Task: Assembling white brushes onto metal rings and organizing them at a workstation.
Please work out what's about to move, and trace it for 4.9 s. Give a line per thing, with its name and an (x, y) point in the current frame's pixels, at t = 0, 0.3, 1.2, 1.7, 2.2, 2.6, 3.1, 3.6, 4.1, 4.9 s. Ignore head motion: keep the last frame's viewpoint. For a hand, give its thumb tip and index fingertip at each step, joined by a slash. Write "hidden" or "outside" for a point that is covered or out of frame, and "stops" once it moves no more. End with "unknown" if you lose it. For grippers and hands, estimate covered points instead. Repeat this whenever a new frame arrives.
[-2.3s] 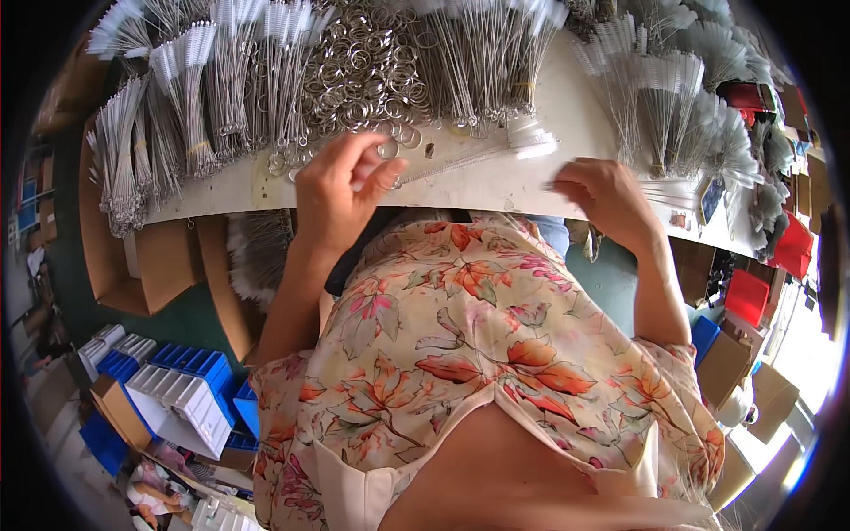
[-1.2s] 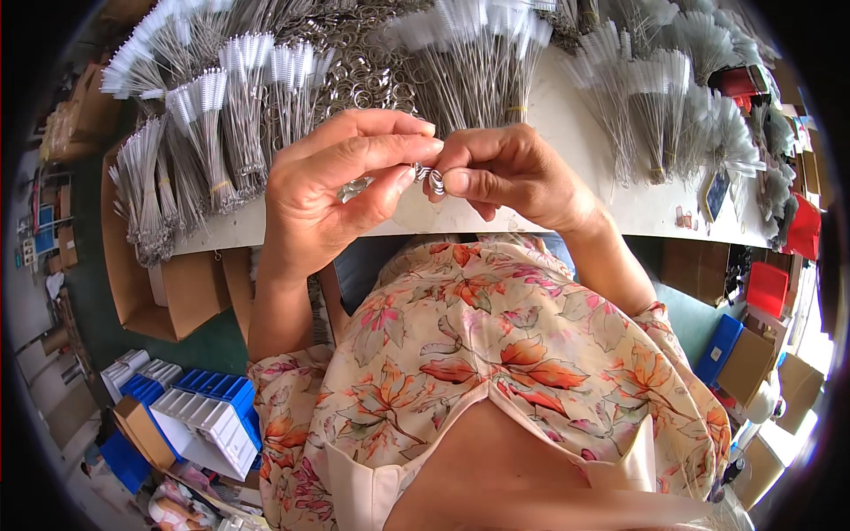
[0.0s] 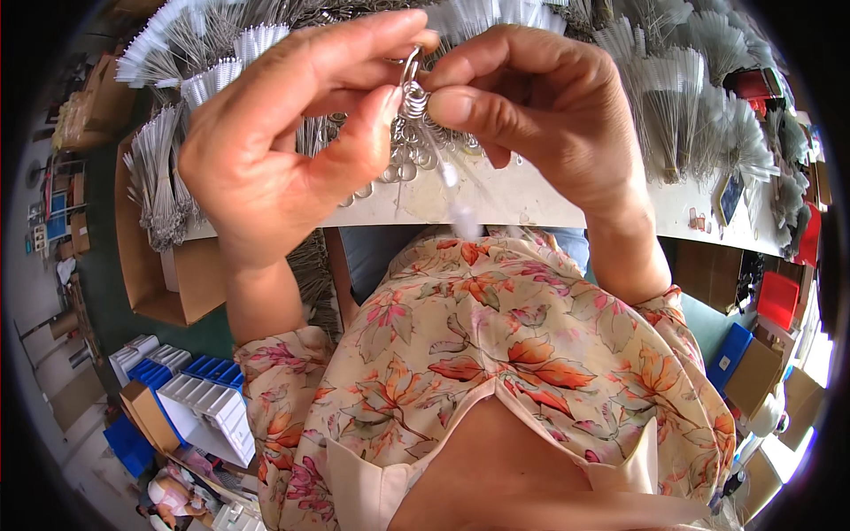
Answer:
ring of white brushes: (432, 139) (410, 103) (239, 217) (284, 287) hidden hidden hidden hidden hidden hidden
small bunch of white brushes: (422, 113) (410, 98) (239, 217) (284, 287) hidden hidden hidden hidden hidden hidden
left hand: (371, 86)/(390, 13) (378, 75)/(369, 60) (159, 202)/(184, 175) (317, 258)/(316, 260) (337, 253)/(340, 242) (234, 2)/(239, 1) (237, 3)/(236, 7) outside outside (260, 59)/(282, 63)
right hand: (439, 107)/(432, 89) (423, 91)/(419, 77) (251, 203)/(244, 187) (384, 192)/(379, 190) (399, 181)/(395, 177) (518, 9)/(505, 2) outside outside outside outside

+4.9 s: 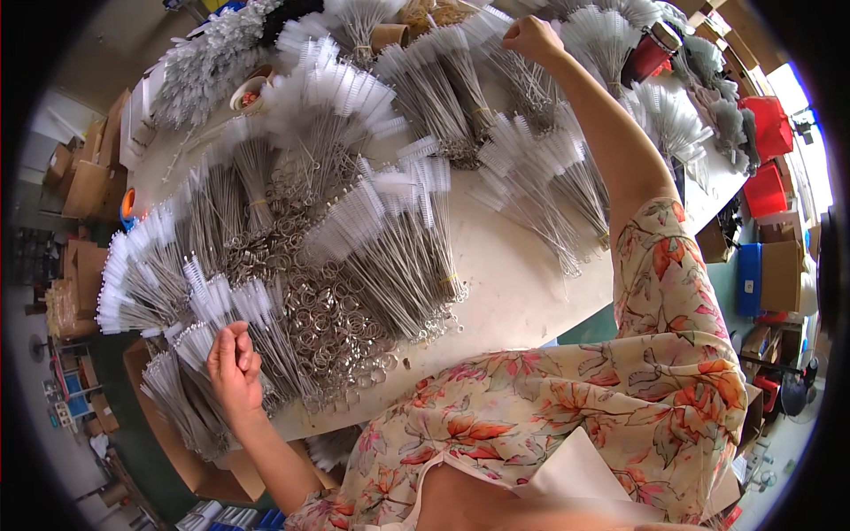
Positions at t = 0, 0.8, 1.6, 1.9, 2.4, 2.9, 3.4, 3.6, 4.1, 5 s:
bunch of white wire brushes: (497, 29) (376, 127) (588, 200) (463, 318) (554, 266) (354, 321) (370, 348) (463, 286) (352, 333) (345, 339)
metal ring: hidden hidden hidden hidden (358, 266) (345, 301) (353, 335) (355, 346) (338, 356) (341, 351)
left hand: (222, 330)/(239, 325) (350, 265)/(347, 241) (437, 348)/(433, 338) (444, 364)/(435, 353) (358, 278)/(350, 274) (326, 338)/(333, 328) (338, 369)/(334, 357) (334, 385)/(337, 366) (334, 399)/(309, 387) (333, 398)/(316, 386)
right hand: (505, 43)/(509, 38) (355, 192)/(332, 188) (515, 280)/(515, 277) (456, 348)/(455, 349) (468, 323)/(469, 318) (360, 364)/(352, 353) (367, 392)/(361, 387) (371, 396)/(364, 398) (351, 395)/(347, 392) (345, 400)/(341, 391)

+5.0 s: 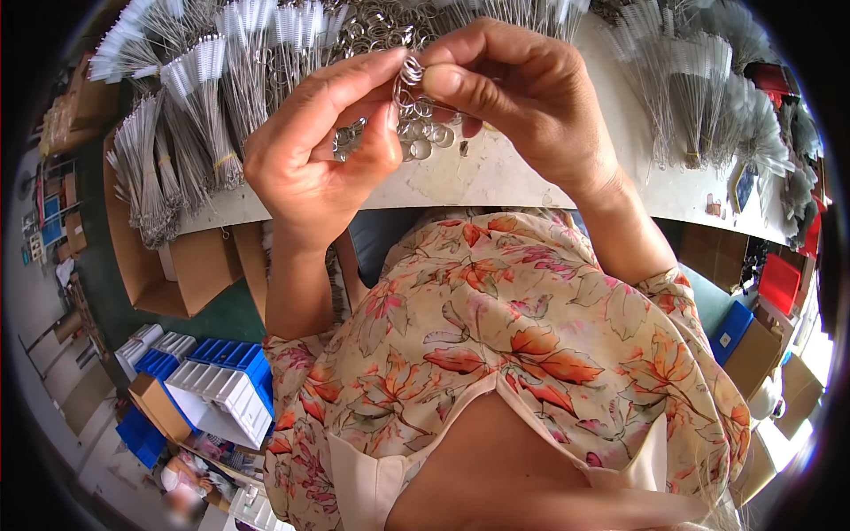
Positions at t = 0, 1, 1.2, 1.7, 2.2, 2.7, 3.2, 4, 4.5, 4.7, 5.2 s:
bunch of white wire brushes: (413, 74) (505, 149) (505, 149) (505, 149) (505, 149) (505, 149) (505, 149) hidden hidden hidden (492, 139)
metal ring: (400, 88) (418, 176) (418, 176) (418, 176) (418, 176) (418, 176) (418, 176) hidden hidden hidden (403, 166)
small bunch of white brushes: hidden hidden (505, 4) (715, 61) (669, 59) (774, 108) (785, 118) (540, 133) (475, 117) (501, 159) (626, 179)
left hand: (386, 101)/(383, 54) (275, 64)/(271, 69) (216, 52)/(226, 50) (161, 151)/(165, 161) (165, 150)/(165, 163) (131, 134)/(136, 124) (227, 32)/(260, 24) (552, 109)/(570, 92) (475, 178)/(500, 47) (503, 179)/(497, 152) (402, 166)/(392, 169)
right hand: (424, 87)/(414, 83) (504, 10)/(507, 4) (507, 3)/outside (725, 68)/(718, 66) (663, 64)/(663, 62) (777, 110)/(776, 111) (794, 123)/(785, 129) (583, 16)/(549, 7) (493, 119)/(479, 127) (502, 148)/(498, 176) (552, 165)/(545, 157)

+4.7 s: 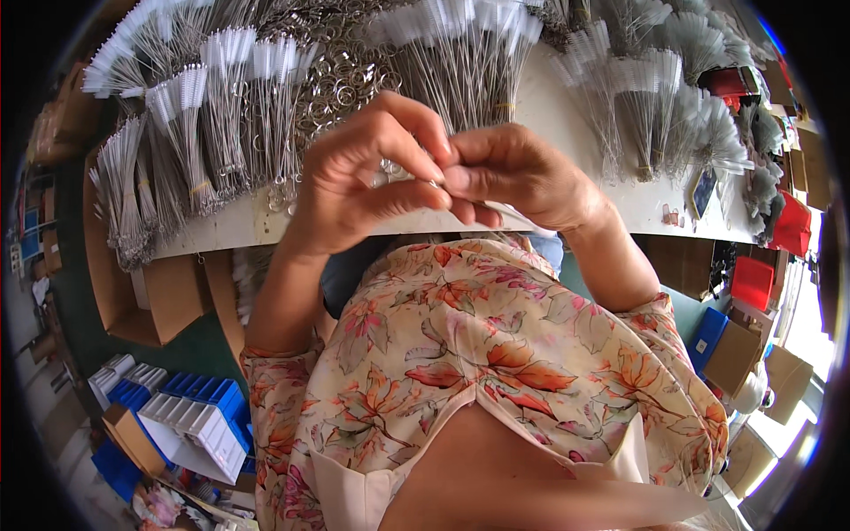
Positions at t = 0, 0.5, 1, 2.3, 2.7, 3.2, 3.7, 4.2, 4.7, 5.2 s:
bunch of white wire brushes: hidden (447, 169) (379, 164) (394, 121) (394, 119) (344, 148) (194, 336) (222, 331) (211, 356) (220, 332)
metal ring: hidden (362, 197) (379, 161) (402, 79) (393, 80) (310, 109) (132, 357) (185, 343) (172, 365) (179, 339)
small bunch of white brushes: (445, 186) (577, 198) (403, 174) (402, 116) (396, 118) (334, 167) (190, 350) (220, 335) (209, 362) (218, 335)
left hand: (446, 204)/(439, 179) (362, 198)/(352, 200) (361, 162)/(382, 143) (378, 72)/(374, 49) (361, 77)/(372, 56) (254, 78)/(307, 45) (106, 300)/(133, 278) (179, 322)/(193, 310) (171, 353)/(182, 333) (187, 335)/(188, 317)
right hand: (446, 176)/(444, 202) (504, 191)/(497, 184) (416, 171)/(408, 173) (427, 94)/(421, 92) (417, 90)/(408, 93) (365, 124)/(368, 105) (316, 200)/(311, 184) (224, 302)/(211, 297) (179, 335)/(183, 331) (175, 313)/(195, 314)

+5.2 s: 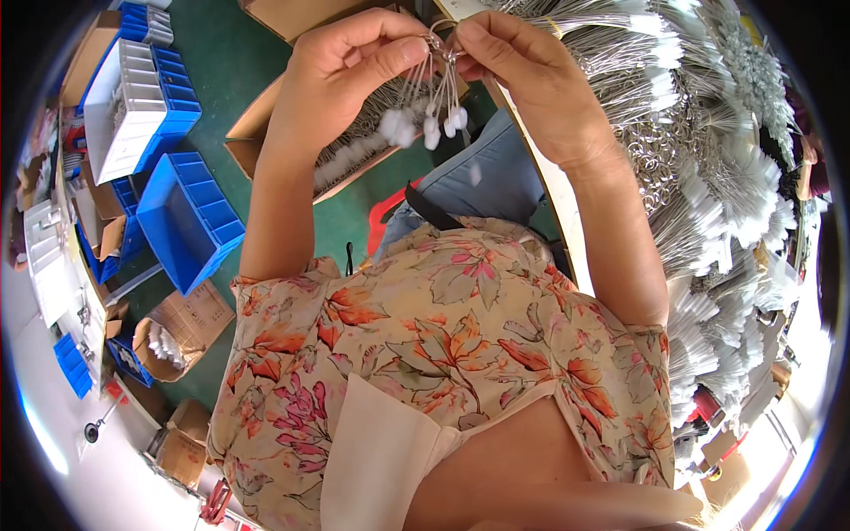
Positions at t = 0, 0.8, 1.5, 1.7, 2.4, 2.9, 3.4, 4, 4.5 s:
bunch of white wire brushes: (428, 93) (422, 64) (376, 110) (403, 56) hidden hidden hidden hidden hidden
small bunch of white brushes: (428, 93) (422, 64) (376, 110) (403, 56) hidden hidden hidden hidden hidden
bunch of white wire brushes: hidden hidden hidden hidden hidden (757, 187) (771, 205) (743, 249) (754, 293)
left hand: (412, 40)/(429, 36) (444, 92)/(451, 40) (434, 159)/(435, 153) (432, 97)/(442, 90) (670, 2)/(663, 6) outside (706, 49)/(690, 37) (754, 81)/(749, 81) (697, 80)/(693, 88)
right hand: (463, 24)/(443, 50) (469, 39)/(486, 44) (488, 200)/(488, 198) (487, 214)/(485, 211) (682, 240)/(674, 226) (757, 193)/(754, 190) (795, 213)/(786, 204) (733, 256)/(733, 259) (759, 296)/(758, 293)

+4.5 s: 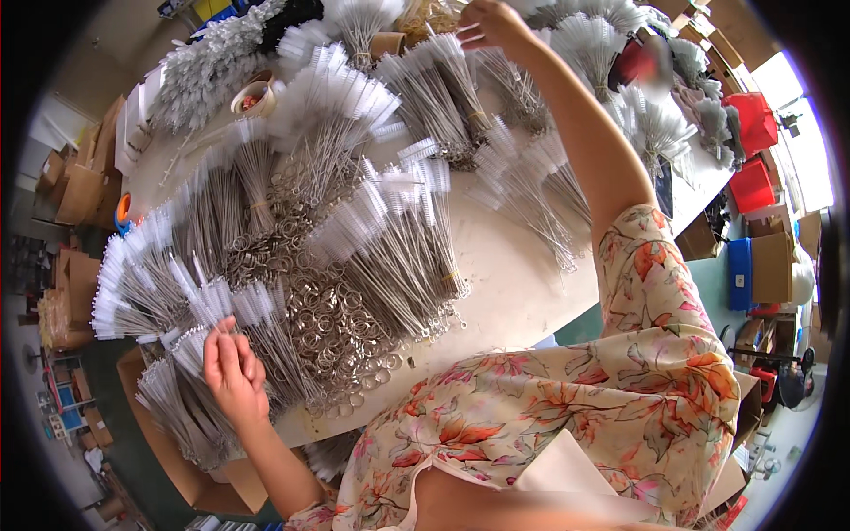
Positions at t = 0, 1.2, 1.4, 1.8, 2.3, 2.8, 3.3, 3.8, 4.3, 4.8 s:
bunch of white wire brushes: (462, 29) (435, 323) (453, 332) (557, 251) (522, 300) (387, 309) (448, 320) (334, 360) (343, 378) (443, 329)
metal ring: hidden hidden hidden hidden hidden (296, 316) (334, 359) (331, 381) (330, 373) (389, 388)
left hand: (223, 338)/(232, 323) (413, 291)/(399, 281) (447, 329)/(446, 323) (448, 364)/(442, 350) (386, 351)/(386, 341) (299, 321)/(297, 316) (320, 387)/(314, 365) (332, 408)/(310, 401) (331, 406)/(318, 388) (275, 329)/(264, 336)
right hand: (464, 20)/(460, 21) (434, 247)/(408, 248) (443, 258)/(423, 265) (494, 305)/(492, 303) (473, 339)/(474, 341) (392, 332)/(390, 327) (363, 396)/(355, 392) (346, 401)/(342, 395) (348, 402)/(348, 392) (407, 388)/(396, 390)

